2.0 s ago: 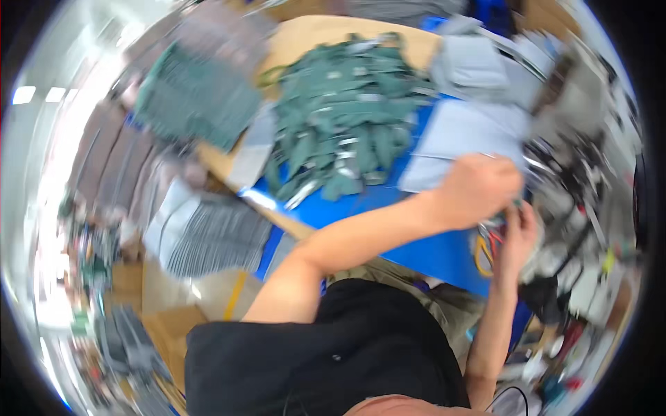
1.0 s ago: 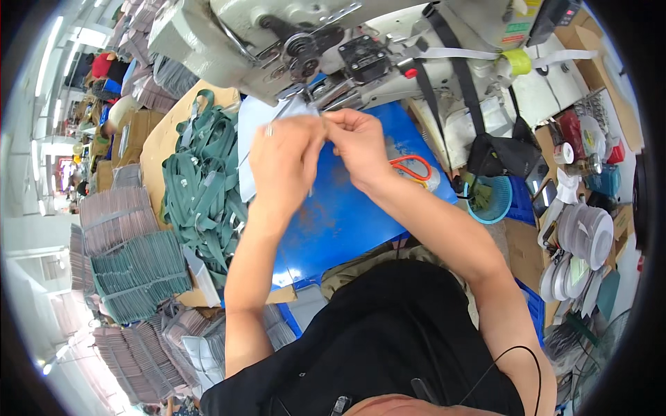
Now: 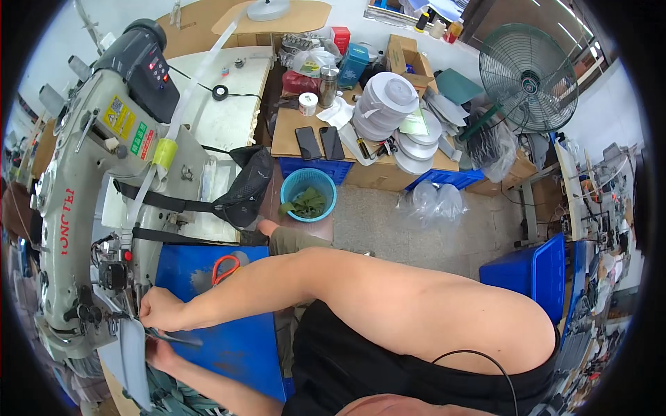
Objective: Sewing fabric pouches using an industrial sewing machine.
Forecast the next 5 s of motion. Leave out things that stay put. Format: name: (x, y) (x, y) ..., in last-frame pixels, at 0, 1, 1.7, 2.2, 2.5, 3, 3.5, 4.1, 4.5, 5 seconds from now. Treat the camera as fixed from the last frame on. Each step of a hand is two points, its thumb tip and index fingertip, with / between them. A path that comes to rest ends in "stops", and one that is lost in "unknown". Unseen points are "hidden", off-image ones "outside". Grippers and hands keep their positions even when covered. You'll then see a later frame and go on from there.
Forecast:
light blue fabric pouch with green zipper: (133, 359) (141, 349) (147, 350) (139, 356) (146, 342) (145, 349) (145, 351) (160, 344) (157, 348) (144, 336)
left hand: (134, 343)/(132, 333) (220, 346)/(214, 347) (178, 351)/(158, 341) (182, 355)/(170, 346) (147, 367)/(136, 334) (140, 363)/(132, 333) (165, 347)/(147, 330) (197, 347)/(170, 335) (192, 341)/(169, 327) (171, 336)/(156, 323)
right hand: (147, 323)/(149, 324) (154, 323)/(160, 319) (154, 323)/(155, 318) (161, 319)/(152, 311) (160, 325)/(152, 321) (153, 322)/(152, 321) (159, 320)/(152, 317) (201, 321)/(185, 317) (192, 326)/(185, 326) (154, 321)/(154, 322)

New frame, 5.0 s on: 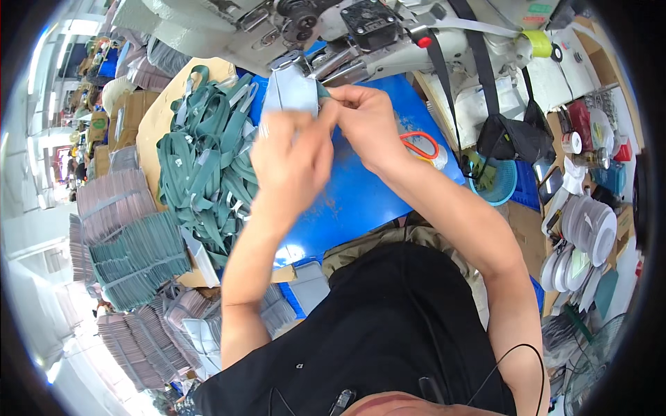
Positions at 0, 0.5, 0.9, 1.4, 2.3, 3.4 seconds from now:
light blue fabric pouch with green zipper: (290, 102) (271, 129) (281, 139) (288, 125) (274, 151) (298, 163)
left hand: (321, 135)/(330, 111) (306, 164)/(318, 132) (340, 167)/(351, 158) (263, 144)/(290, 93) (274, 124)/(290, 85) (365, 217)/(375, 199)
right hand: (320, 103)/(316, 102) (314, 102)/(315, 97) (322, 111)/(320, 99) (320, 118)/(309, 101) (319, 99)/(313, 94) (381, 197)/(369, 185)

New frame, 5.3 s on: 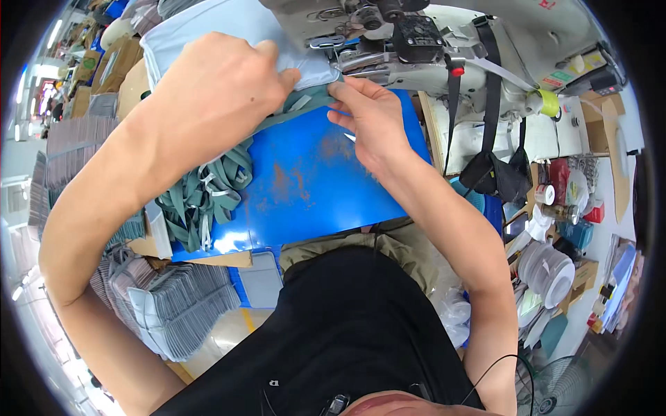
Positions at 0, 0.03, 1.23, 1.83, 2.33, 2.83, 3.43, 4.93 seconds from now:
light blue fabric pouch with green zipper: (229, 42) (228, 41) (278, 132) (238, 92) (253, 85) (225, 88) (208, 115) (295, 160)
left hand: (255, 88)/(298, 70) (258, 91)/(299, 70) (327, 164)/(345, 147) (319, 102)/(335, 81) (269, 116)/(311, 73) (277, 104)/(318, 88) (301, 101)/(305, 84) (239, 182)/(222, 156)
right hand: (330, 88)/(330, 84) (330, 87)/(331, 84) (351, 159)/(344, 140) (332, 94)/(326, 84) (321, 95)/(326, 83) (330, 100)/(329, 83) (329, 84)/(331, 86) (351, 129)/(339, 115)

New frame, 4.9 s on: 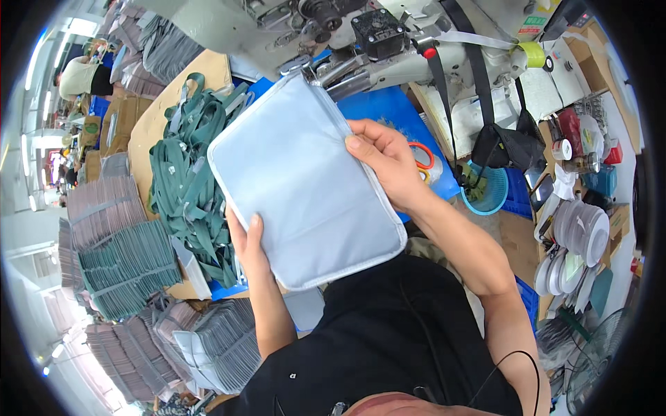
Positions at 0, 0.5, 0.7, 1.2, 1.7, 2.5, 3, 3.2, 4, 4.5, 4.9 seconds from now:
light blue fabric pouch with green zipper: (304, 182) (282, 163) (274, 177) (279, 171) (271, 148) (243, 124) (232, 161) (235, 193) (253, 199) (257, 197) (266, 207)
scissors with red and yellow handles: (419, 159) (419, 159) (419, 159) (419, 159) (419, 159) (419, 159) (419, 159) (419, 159) (401, 177) (363, 155) (401, 159)
left hand: (257, 214)/(237, 193) (247, 189)/(223, 166) (252, 188)/(231, 165) (263, 210)/(237, 184) (245, 187)/(221, 164) (236, 147)/(214, 127) (239, 191)/(218, 175) (241, 221)/(222, 207) (251, 232)/(227, 220) (257, 225)/(225, 213) (267, 231)/(257, 193)
right hand: (346, 140)/(333, 129) (372, 94)/(356, 94) (452, 54)/(423, 58) (370, 156)/(361, 137) (353, 133)/(331, 120) unknown

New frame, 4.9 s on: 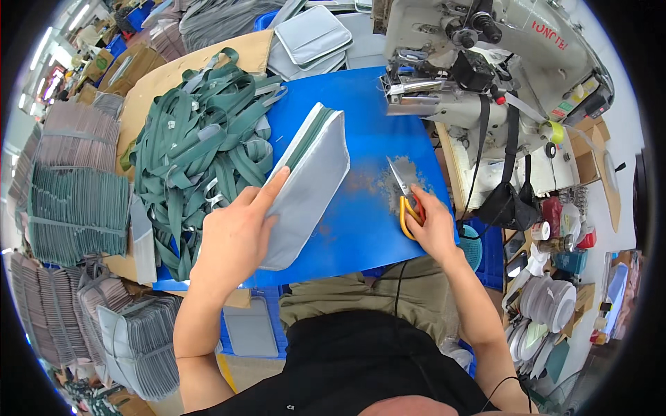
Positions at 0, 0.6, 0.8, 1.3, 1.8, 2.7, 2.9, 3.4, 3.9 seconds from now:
light blue fabric pouch with green zipper: (307, 182) (303, 88) outside (333, 17) hidden hidden hidden hidden hidden
scissors with red and yellow handles: (407, 202) (410, 192) (411, 191) (408, 195) (421, 207) (384, 206) (399, 207) (408, 201) (408, 202)
left hand: (268, 223)/(281, 172) (279, 92)/(266, 69) (284, 1)/(266, 7) (402, 110)/(392, 96) (392, 97)/(387, 93) (374, 98)/(370, 96) (358, 178)/(357, 174) (387, 266)/(401, 255) outside/(427, 407)
right hand: (410, 216)/(416, 189) (415, 213)/(416, 193) (415, 214)/(417, 195) (412, 214)/(423, 189) (418, 226)/(413, 189) (374, 229)/(395, 181) (399, 228)/(414, 198) (403, 235)/(408, 217) (406, 240)/(409, 220)

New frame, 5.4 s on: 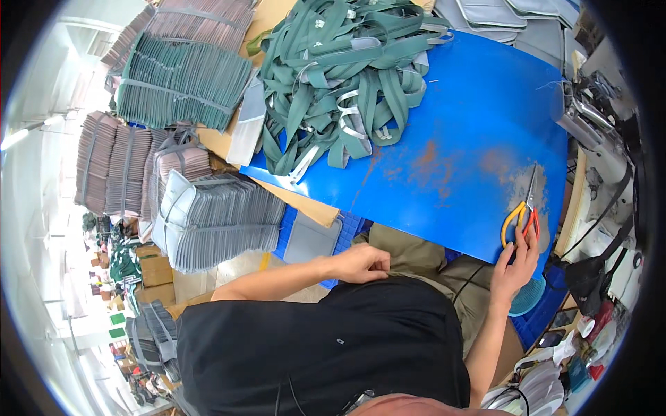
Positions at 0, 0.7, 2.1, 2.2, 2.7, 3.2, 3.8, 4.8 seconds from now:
green zipper loop with gray patch: hidden (398, 89) (440, 104) (434, 97) (435, 102) (450, 116) (465, 172) (465, 182)
left hand: (383, 277)/(382, 273) (387, 116)/(396, 104) (423, 122)/(416, 98) (421, 120)/(409, 100) (428, 126)/(415, 106) (432, 128)/(423, 111) (443, 198)/(449, 194) (221, 148)/(221, 138)
right hand: (514, 244)/(521, 229) (511, 245)/(525, 228) (451, 276)/(457, 271) (455, 277)/(458, 272) (468, 278)/(471, 271) (472, 283)/(475, 277) (494, 263)/(516, 245) (507, 203)/(509, 183)

